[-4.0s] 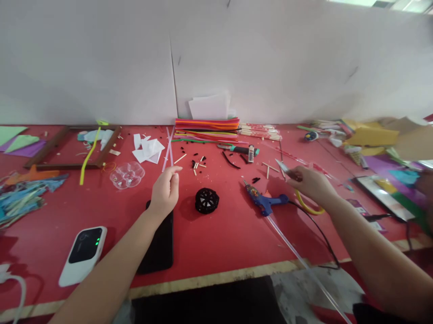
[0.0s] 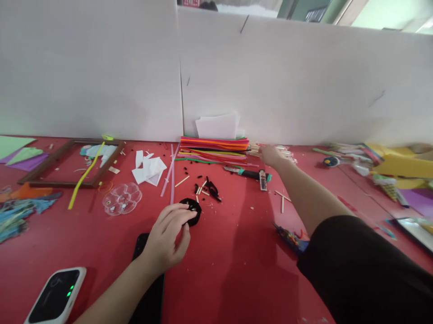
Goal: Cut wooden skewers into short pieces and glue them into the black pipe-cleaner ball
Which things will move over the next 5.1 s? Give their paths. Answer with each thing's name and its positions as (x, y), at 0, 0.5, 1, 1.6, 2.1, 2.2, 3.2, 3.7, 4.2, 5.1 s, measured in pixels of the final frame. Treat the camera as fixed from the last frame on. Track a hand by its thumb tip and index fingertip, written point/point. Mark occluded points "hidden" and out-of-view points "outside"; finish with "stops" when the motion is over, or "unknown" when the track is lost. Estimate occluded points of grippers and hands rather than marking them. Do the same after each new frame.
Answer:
scissors with yellow and red handles: (344, 237) (344, 237) (344, 237) (344, 237) (344, 237) (344, 237) (344, 237) (344, 237) (334, 244) (262, 290)
bunch of wooden skewers: hidden hidden hidden (236, 169) (243, 172) (236, 173) (98, 201) (176, 243) (188, 252) (189, 237)
left hand: (184, 225)/(195, 215) (184, 225)/(195, 216) (185, 224)/(195, 216) (184, 225)/(194, 217) (183, 226)/(193, 218) (182, 222)/(191, 214) (29, 167)/(45, 169) (157, 211)/(165, 207) (174, 218)/(179, 219) (176, 211)/(180, 213)

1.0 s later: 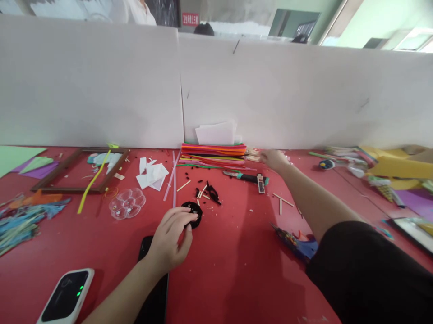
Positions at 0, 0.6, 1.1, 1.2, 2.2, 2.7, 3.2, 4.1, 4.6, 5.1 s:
scissors with yellow and red handles: (333, 233) (333, 233) (333, 233) (333, 233) (333, 233) (333, 233) (326, 241) (260, 285) (275, 280) (271, 277)
bunch of wooden skewers: hidden (234, 172) (241, 176) (234, 177) (112, 202) (179, 243) (191, 252) (191, 238) (190, 237) (174, 226)
left hand: (187, 226)/(196, 218) (186, 227)/(196, 219) (186, 227)/(195, 219) (185, 223)/(192, 215) (60, 173)/(72, 175) (161, 213)/(169, 209) (177, 220)/(182, 221) (179, 213)/(183, 215) (177, 212)/(181, 211) (150, 200)/(156, 199)

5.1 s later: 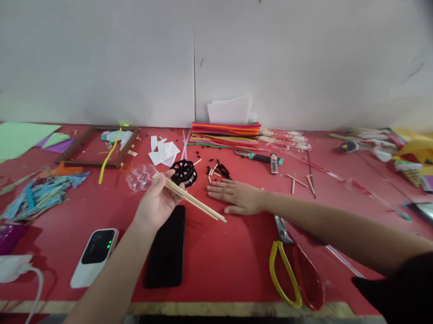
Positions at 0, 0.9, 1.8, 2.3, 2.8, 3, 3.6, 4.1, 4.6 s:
black pipe-cleaner ball: (183, 174) (183, 174) (183, 174) (183, 174) (183, 174) (183, 174) (209, 192) (209, 181) (205, 171)
bunch of wooden skewers: (189, 198) (196, 205) (207, 217) (208, 218) (205, 215) (208, 216) (247, 193) (243, 195) (231, 199)
black pipe-cleaner piece: (223, 170) (216, 159) (209, 150) stops
left hand: (166, 173)/(171, 172) (169, 177)/(177, 173) (193, 185)/(201, 183) (194, 186)/(203, 184) (194, 185)/(203, 183) (195, 186)/(206, 186) (211, 204)/(198, 181) (212, 191)/(204, 172) (222, 195)/(210, 176)
right hand: (224, 212)/(207, 193) (221, 166)/(217, 149) (208, 156)/(214, 147) (219, 221)/(220, 210) (218, 237)/(226, 242) (215, 236)/(225, 243) (246, 198)/(239, 205) (244, 200)/(239, 207) (234, 213)/(232, 222)

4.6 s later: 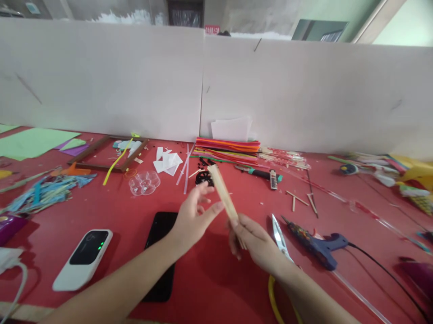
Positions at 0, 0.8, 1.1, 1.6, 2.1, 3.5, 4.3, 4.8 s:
bunch of wooden skewers: (227, 202) (211, 226) (216, 232) (216, 234) (216, 234) (216, 234) (216, 227) (225, 201)
single wooden skewer: hidden (234, 215) (240, 215) (216, 211) (219, 206) (209, 273) (192, 237) (203, 249)
left hand: (218, 201)/(209, 184) (216, 213)/(214, 209) (218, 221)/(211, 211) (206, 216)/(198, 196) (193, 200)/(199, 196) (230, 238)/(225, 237) (192, 196)/(196, 190) (204, 205)/(207, 199)
right hand: (230, 220)/(228, 233) (232, 219)/(231, 214) (246, 213)/(236, 210) (227, 226)/(227, 223) (248, 210)/(248, 209) (229, 222)/(228, 218) (221, 237)/(214, 216) (228, 205)/(216, 200)

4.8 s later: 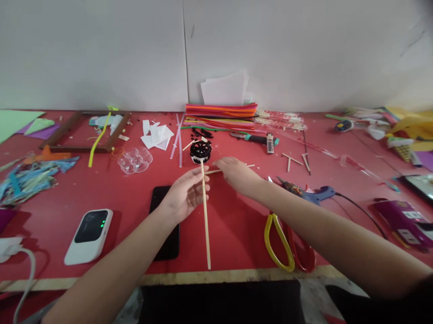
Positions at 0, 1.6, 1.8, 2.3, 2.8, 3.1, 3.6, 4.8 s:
scissors with yellow and red handles: (281, 221) (259, 223) (255, 223) (252, 223) (252, 223) (254, 225) (264, 233) (249, 220)
single wooden skewer: (206, 214) (192, 218) (193, 219) (193, 220) (193, 221) (195, 219) (199, 217) (191, 228)
left hand: (202, 175)/(205, 169) (217, 189)/(214, 195) (219, 191)/(216, 198) (218, 193)/(217, 199) (217, 194)/(216, 200) (218, 195)/(215, 198) (223, 197)/(216, 197) (216, 197)/(215, 203)
right hand: (227, 173)/(214, 170) (283, 271)/(258, 255) (271, 259)/(251, 255) (251, 233)/(258, 254) (259, 259)/(262, 256) (251, 246)/(256, 251) (258, 247)/(273, 248) (243, 233)/(261, 247)

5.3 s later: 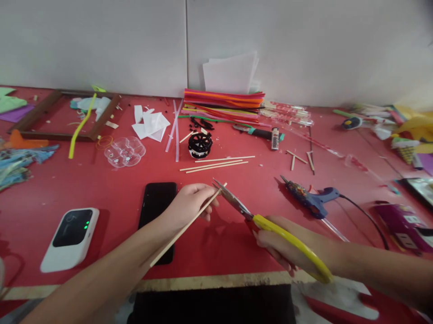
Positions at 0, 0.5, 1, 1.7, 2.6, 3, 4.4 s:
scissors with yellow and red handles: (252, 217) (245, 200) (243, 210) (256, 219) (219, 197) (212, 191) (251, 217)
single wooden skewer: (189, 224) (180, 195) (142, 136) (182, 113) (189, 114) (187, 114) (169, 188)
left hand: (215, 190)/(217, 202) (206, 189)/(208, 176) (187, 154)/(188, 154) (188, 143)/(189, 137) (191, 145)/(192, 136) (192, 145)/(192, 137) (210, 177)/(202, 180)
right hand: (255, 240)/(272, 251) (252, 225)/(269, 239) (241, 225)/(253, 247) (255, 231)/(263, 252) (211, 202)/(221, 227) (208, 192)/(215, 217) (249, 220)/(248, 252)

